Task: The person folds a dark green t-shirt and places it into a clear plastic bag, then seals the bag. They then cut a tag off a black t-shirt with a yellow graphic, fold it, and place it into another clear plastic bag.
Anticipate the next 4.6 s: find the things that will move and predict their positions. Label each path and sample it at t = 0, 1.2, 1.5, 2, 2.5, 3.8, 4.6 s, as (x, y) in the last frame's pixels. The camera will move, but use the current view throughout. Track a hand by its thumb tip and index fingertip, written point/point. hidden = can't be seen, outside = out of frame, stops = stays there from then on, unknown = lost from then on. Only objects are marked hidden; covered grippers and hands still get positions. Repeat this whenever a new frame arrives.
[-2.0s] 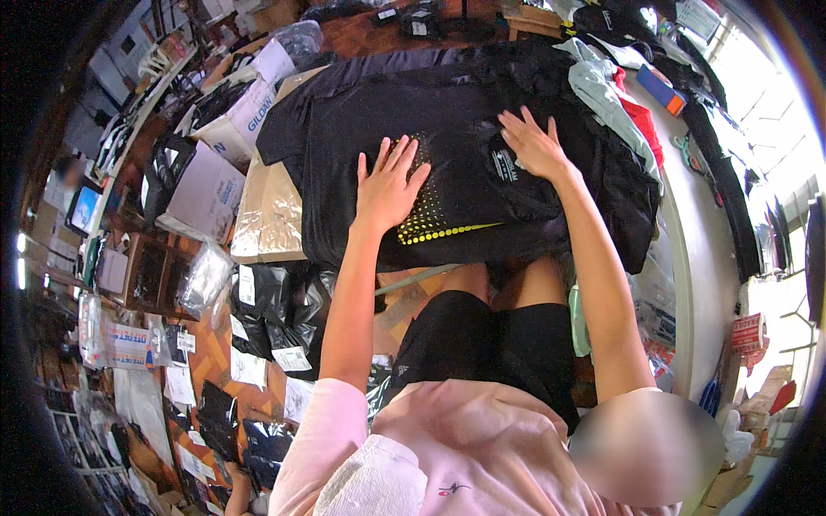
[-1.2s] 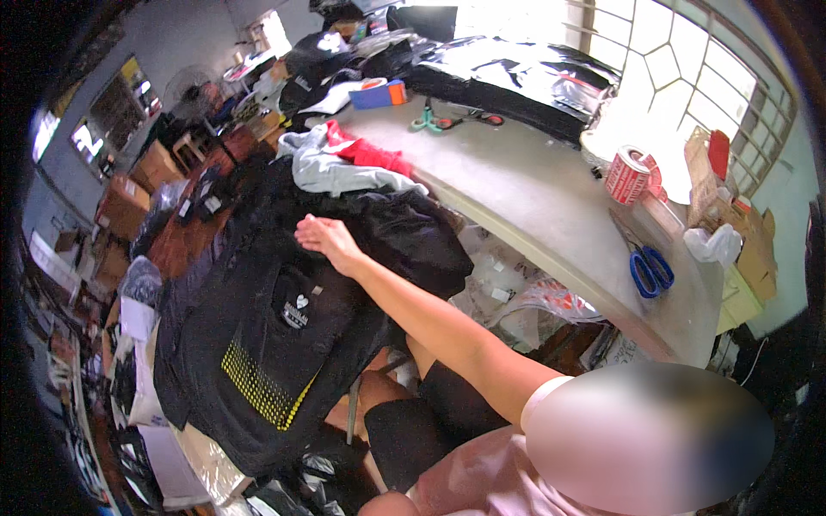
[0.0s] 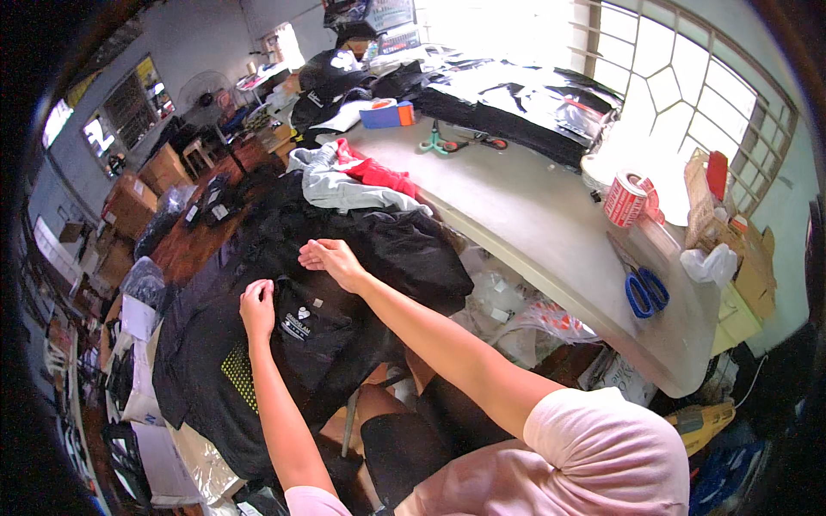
black t-shirt with yellow dotted graphic: (285, 348) (275, 355) (274, 355) (267, 355) (251, 354) (260, 365) (269, 364)
left hand: (269, 281)/(268, 283) (257, 289)/(255, 285) (265, 290)/(257, 289) (253, 328)/(238, 334) (223, 350)/(221, 365) (227, 380)/(231, 382) (230, 379)/(237, 392)
right hand: (310, 239)/(302, 252) (624, 182)/(637, 172) (629, 168)/(637, 167) (629, 174)/(635, 174) (614, 190)/(622, 168) (630, 167)/(631, 171) (647, 151)/(650, 159)

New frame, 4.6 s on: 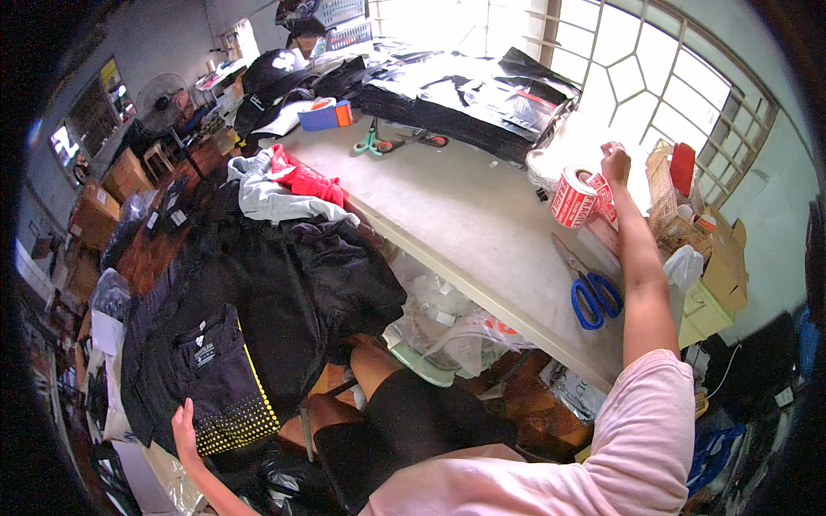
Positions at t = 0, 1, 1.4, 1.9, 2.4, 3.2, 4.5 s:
black t-shirt with yellow dotted graphic: (222, 382) (229, 380) (242, 383) (242, 383) (242, 383) (242, 383) (288, 324)
clear plastic bag: (583, 135) (520, 74) (178, 326) (170, 397) (163, 390) (163, 408) (179, 402)
left hand: (187, 400)/(195, 411) (195, 419)/(195, 420) (202, 417)/(161, 414) (202, 449)/(184, 444) (197, 436)/(182, 423) (193, 415)/(179, 422) (266, 365)/(253, 374)
right hand: (600, 141)/(604, 149) (531, 53)/(521, 54) (187, 369)/(183, 371) (181, 418)/(183, 419) (172, 374)/(156, 350) (241, 339)/(271, 318) (315, 305)/(323, 306)

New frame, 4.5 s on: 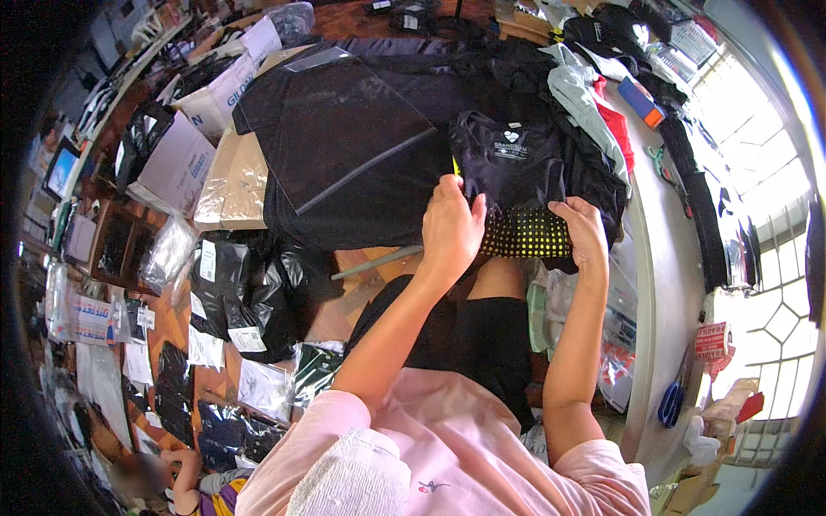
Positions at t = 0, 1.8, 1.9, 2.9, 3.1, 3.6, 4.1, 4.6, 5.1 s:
black t-shirt with yellow dotted graphic: (512, 187) (550, 188) (566, 188) (508, 201) (494, 198) (482, 183) (467, 179) (462, 169) (460, 159)
clear plastic bag: (355, 129) (370, 131) (385, 132) (404, 121) (420, 115) (381, 105) (415, 106) (410, 103) (402, 104)
left hand: (482, 194)/(456, 185) (413, 163)/(404, 162) (433, 173)/(422, 167) (480, 129)/(475, 125) (499, 138)/(497, 133) (486, 145)/(468, 122) (388, 122)/(370, 128) (432, 140)/(371, 124) (530, 179)/(528, 156)
right hand: (553, 203)/(553, 210) (557, 167)/(565, 159) (572, 167)/(580, 159) (519, 193)/(512, 165) (499, 179)/(495, 167) (479, 161)/(484, 152) (477, 169)/(465, 144) (478, 158)/(464, 136) (476, 170)/(477, 140)

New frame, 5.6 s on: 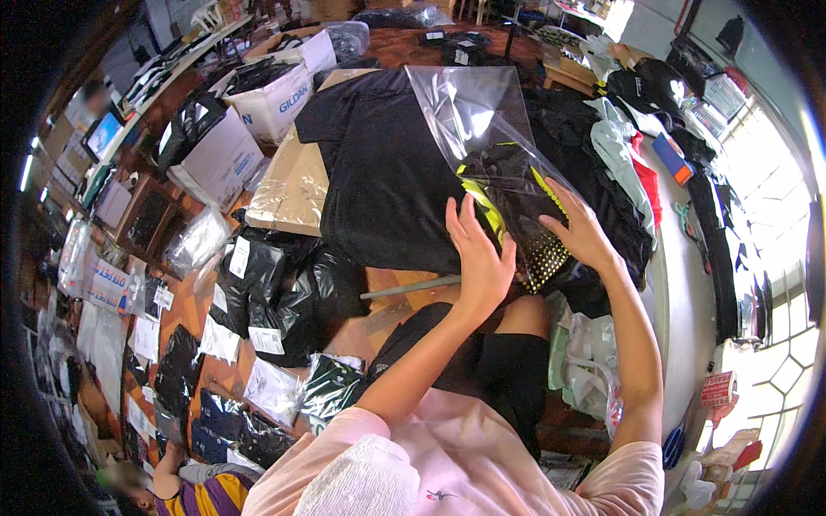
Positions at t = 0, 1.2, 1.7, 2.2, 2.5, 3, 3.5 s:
black t-shirt with yellow dotted graphic: (519, 213) (529, 226) (519, 225) (515, 233) (515, 229) (508, 230) (518, 233)
clear plastic bag: (488, 152) (490, 173) (487, 180) (488, 177) (487, 168) (482, 174) (493, 179)
left hand: (509, 234)/(471, 194) (490, 199)/(489, 198) (493, 209)/(477, 189) (476, 217)/(476, 192) (470, 211)/(478, 189) (454, 198)/(482, 187) (447, 198)/(478, 188)
right hand: (545, 221)/(553, 180) (568, 273)/(561, 277) (560, 263)/(551, 266) (562, 264)/(568, 277) (524, 225)/(534, 196) (536, 234)/(547, 206) (564, 271)/(555, 272)

